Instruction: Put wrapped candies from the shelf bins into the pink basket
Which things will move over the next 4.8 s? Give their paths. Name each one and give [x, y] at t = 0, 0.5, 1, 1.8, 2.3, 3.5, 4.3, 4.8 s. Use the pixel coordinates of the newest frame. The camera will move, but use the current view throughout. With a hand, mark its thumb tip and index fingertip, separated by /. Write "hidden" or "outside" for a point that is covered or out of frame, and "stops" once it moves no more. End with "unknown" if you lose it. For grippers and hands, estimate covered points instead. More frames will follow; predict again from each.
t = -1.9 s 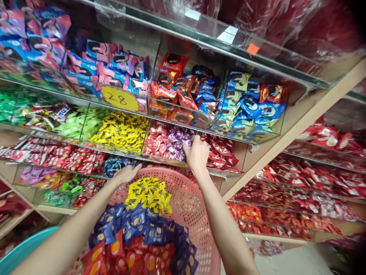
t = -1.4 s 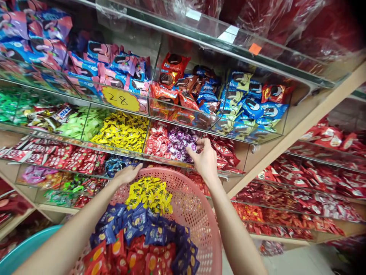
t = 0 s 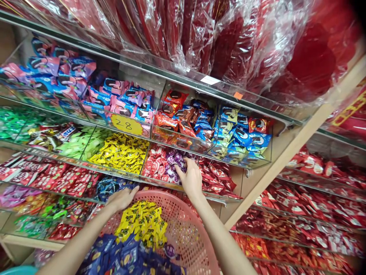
pink perforated plastic basket: [150, 240] [150, 243] [149, 243] [145, 257] [149, 248] [145, 258] [149, 246] [147, 246]
purple and white wrapped candy: hidden [172, 160] [171, 160] [171, 241] hidden hidden hidden hidden
purple and white wrapped candy: hidden hidden hidden hidden [178, 160] [174, 234] hidden hidden
right hand: [179, 165]/[183, 159] [171, 164]/[172, 157] [172, 164]/[172, 158] [176, 243]/[175, 233] [175, 160]/[183, 158] [175, 236]/[179, 230] [185, 163]/[186, 157] [185, 163]/[186, 157]

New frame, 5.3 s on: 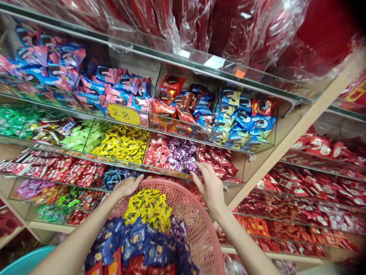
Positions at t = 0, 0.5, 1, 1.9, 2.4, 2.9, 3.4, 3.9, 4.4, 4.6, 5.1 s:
purple and white wrapped candy: [194, 168] [179, 215] hidden hidden hidden hidden hidden hidden hidden hidden hidden
purple and white wrapped candy: hidden hidden [192, 159] [192, 159] [198, 175] hidden hidden hidden hidden hidden hidden
purple and white wrapped candy: hidden hidden hidden hidden hidden hidden hidden hidden [185, 163] [189, 165] [176, 206]
right hand: [195, 174]/[195, 163] [183, 215]/[183, 211] [192, 161]/[192, 154] [193, 161]/[192, 157] [200, 180]/[197, 169] unknown

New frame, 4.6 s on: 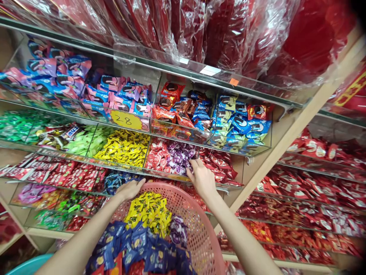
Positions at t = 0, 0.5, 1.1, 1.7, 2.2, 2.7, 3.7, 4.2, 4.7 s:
pink perforated plastic basket: [154, 235] [153, 238] [153, 235] [154, 235] [152, 249] [153, 242] [154, 228] [155, 234] [152, 240]
purple and white wrapped candy: [189, 167] [177, 209] hidden hidden hidden hidden hidden hidden hidden
purple and white wrapped candy: hidden hidden hidden [180, 168] [173, 192] [174, 211] hidden hidden hidden
purple and white wrapped candy: hidden hidden hidden hidden hidden hidden [178, 157] [186, 163] [184, 215]
right hand: [189, 168]/[190, 163] [180, 213]/[178, 208] [181, 191]/[180, 188] [177, 168]/[179, 165] [173, 194]/[172, 190] [178, 208]/[178, 202] [181, 162]/[178, 157] [184, 166]/[183, 158] [188, 218]/[186, 214]

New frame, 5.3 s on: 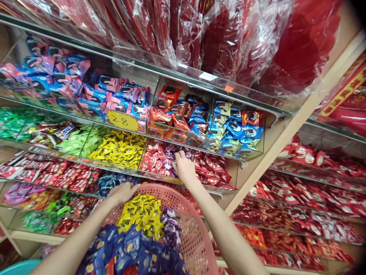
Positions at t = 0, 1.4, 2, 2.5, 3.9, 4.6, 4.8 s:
pink perforated plastic basket: [146, 235] [147, 235] [144, 246] [147, 233] [143, 248] [146, 241] [147, 233]
purple and white wrapped candy: hidden [176, 163] [183, 224] hidden hidden hidden hidden
right hand: [175, 161]/[176, 157] [176, 161]/[179, 160] [189, 225]/[189, 226] [174, 155]/[166, 146] [185, 221]/[176, 214] [174, 167]/[170, 165] [173, 167]/[167, 165]

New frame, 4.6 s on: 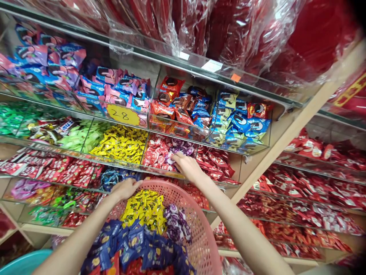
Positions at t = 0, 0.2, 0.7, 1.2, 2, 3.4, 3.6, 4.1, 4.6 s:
pink perforated plastic basket: [150, 234] [151, 227] [150, 231] [150, 236] [145, 252] [147, 242] [147, 242] [145, 253] [146, 249]
purple and white wrapped candy: [172, 158] [170, 159] [172, 159] [179, 159] [185, 226] hidden hidden hidden hidden
purple and white wrapped candy: hidden hidden hidden hidden hidden hidden [179, 152] [183, 158] [187, 166]
right hand: [177, 162]/[172, 160] [176, 162]/[170, 160] [175, 163]/[171, 159] [178, 162]/[177, 155] [188, 234]/[187, 229] [178, 153]/[180, 152] [179, 153]/[181, 151] [184, 162]/[184, 157] [190, 164]/[189, 165]

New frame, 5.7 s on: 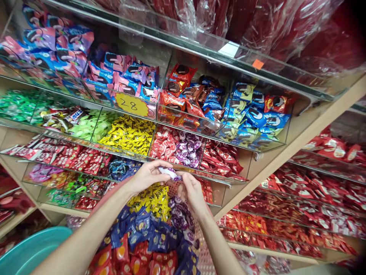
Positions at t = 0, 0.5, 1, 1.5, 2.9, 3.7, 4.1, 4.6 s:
purple and white wrapped candy: [170, 173] [171, 173] [173, 175] [175, 174] [175, 178] [175, 175] [176, 175] [177, 177]
left hand: [171, 178]/[172, 168] [171, 173]/[172, 167] [175, 180]/[177, 170] [174, 177]/[175, 169] [177, 175]/[174, 173] [178, 175]/[179, 168] [178, 173]/[178, 174] [177, 174]/[178, 174]
right hand: [183, 175]/[176, 174] [182, 181]/[180, 173] [187, 180]/[183, 178] [189, 181]/[188, 176] [186, 180]/[182, 180] [183, 182]/[183, 175] stops

